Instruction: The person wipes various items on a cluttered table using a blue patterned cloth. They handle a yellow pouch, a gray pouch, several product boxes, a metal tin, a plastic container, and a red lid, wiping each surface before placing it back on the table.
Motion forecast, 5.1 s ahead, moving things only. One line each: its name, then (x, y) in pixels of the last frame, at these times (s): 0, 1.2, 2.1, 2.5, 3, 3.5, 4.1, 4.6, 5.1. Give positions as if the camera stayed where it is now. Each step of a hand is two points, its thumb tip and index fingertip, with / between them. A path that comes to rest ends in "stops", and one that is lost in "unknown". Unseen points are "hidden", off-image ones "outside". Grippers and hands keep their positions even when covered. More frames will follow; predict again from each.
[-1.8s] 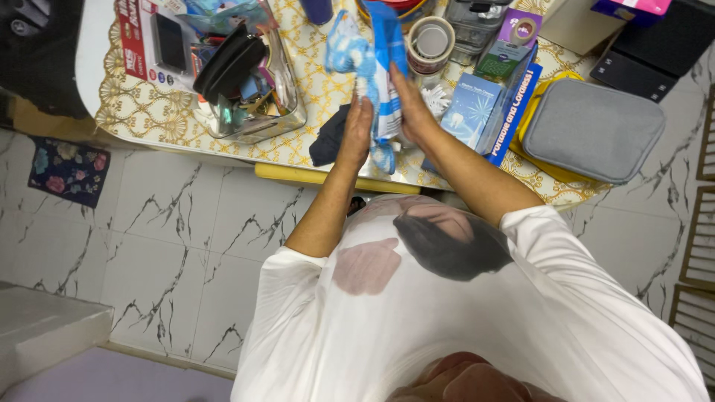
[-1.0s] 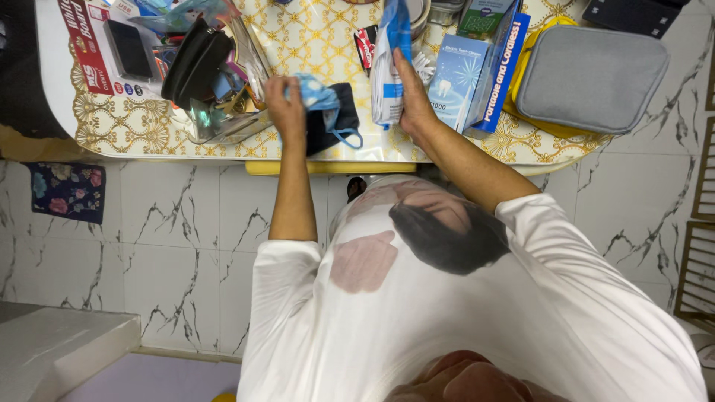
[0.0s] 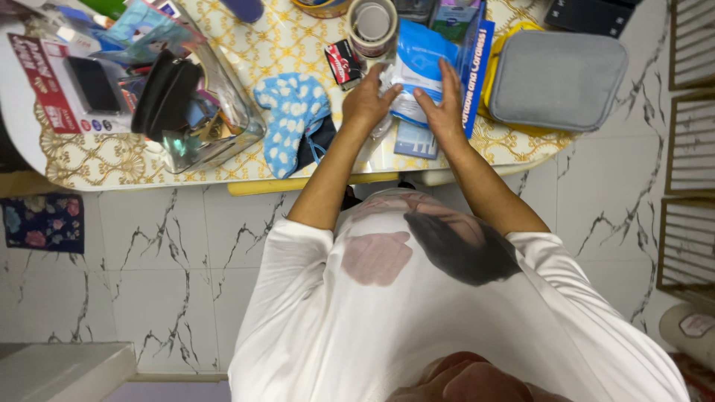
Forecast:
blue and white plastic packet: (421, 69) (410, 79) stops
blue cloth with white dots: (290, 114) (289, 90) (179, 105) (314, 153) (268, 185) (250, 168) (266, 178) (252, 208) (227, 172)
round biscuit tub with red lid: (322, 7) outside (289, 16) (271, 136) (291, 188) (296, 189) (297, 179) (297, 175) (312, 190)
left hand: (393, 87)/(377, 69) (302, 114)/(292, 100) (184, 111)/(156, 78) (311, 162)/(306, 127) (276, 197)/(265, 167) (263, 178)/(246, 157) (280, 181)/(261, 161) (257, 210)/(251, 195) (230, 157)/(221, 136)
right hand: (417, 90)/(442, 57) outside (341, 56)/(346, 50) (337, 146)/(336, 140) (331, 184)/(334, 179) (337, 190)/(338, 183) (337, 178)/(341, 176) (337, 181)/(339, 174) (357, 189)/(366, 183)

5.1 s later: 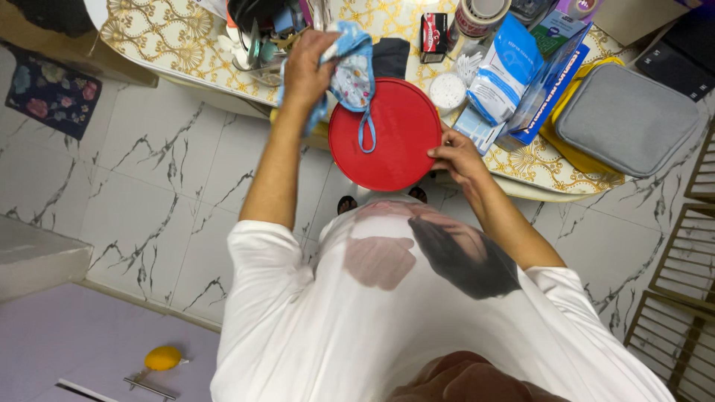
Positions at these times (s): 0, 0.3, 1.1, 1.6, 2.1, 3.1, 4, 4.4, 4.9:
blue cloth with white dots: (342, 69) (383, 72) (337, 63) (323, 147) (326, 146) (346, 171) (375, 98) (338, 162) (350, 102)
round biscuit tub with red lid: (384, 134) (394, 133) (407, 68) (403, 60) (375, 107) (384, 110) (389, 102) (378, 112) (385, 107)
left hand: (341, 62)/(346, 37) (377, 50)/(386, 52) (343, 63)/(356, 58) (325, 114)/(340, 111) (335, 118)/(313, 107) (340, 136)/(331, 129) (362, 124)/(369, 108) (338, 133)/(326, 123) (358, 105)/(345, 84)
right hand: (431, 147)/(442, 145) (449, 151)/(444, 140) (461, 114)/(447, 86) (447, 99)/(443, 83) (421, 106)/(429, 102) (418, 135)/(429, 129) (421, 129)/(430, 120) (426, 115)/(431, 101) (418, 126)/(429, 121)

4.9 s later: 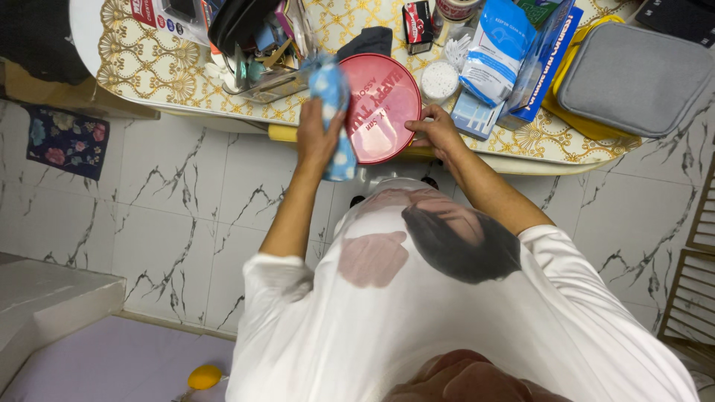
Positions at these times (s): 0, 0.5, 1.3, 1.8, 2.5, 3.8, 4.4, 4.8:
blue cloth with white dots: (333, 112) (375, 120) (355, 74) (329, 87) (358, 160) (386, 32) (373, 44) (369, 47)
round biscuit tub with red lid: (371, 109) (377, 115) (368, 136) (379, 142) (368, 33) outside outside outside
left hand: (341, 113)/(325, 94) (357, 135)/(370, 122) (357, 76)/(364, 61) (319, 91)/(341, 86) (343, 117)/(363, 113) outside/(395, 3) (362, 16)/(377, 12) (360, 22)/(373, 18)
right hand: (408, 124)/(418, 116) (415, 129)/(420, 119) (426, 137)/(425, 122) (439, 150)/(431, 128) (419, 82)/(412, 55) outside outside outside

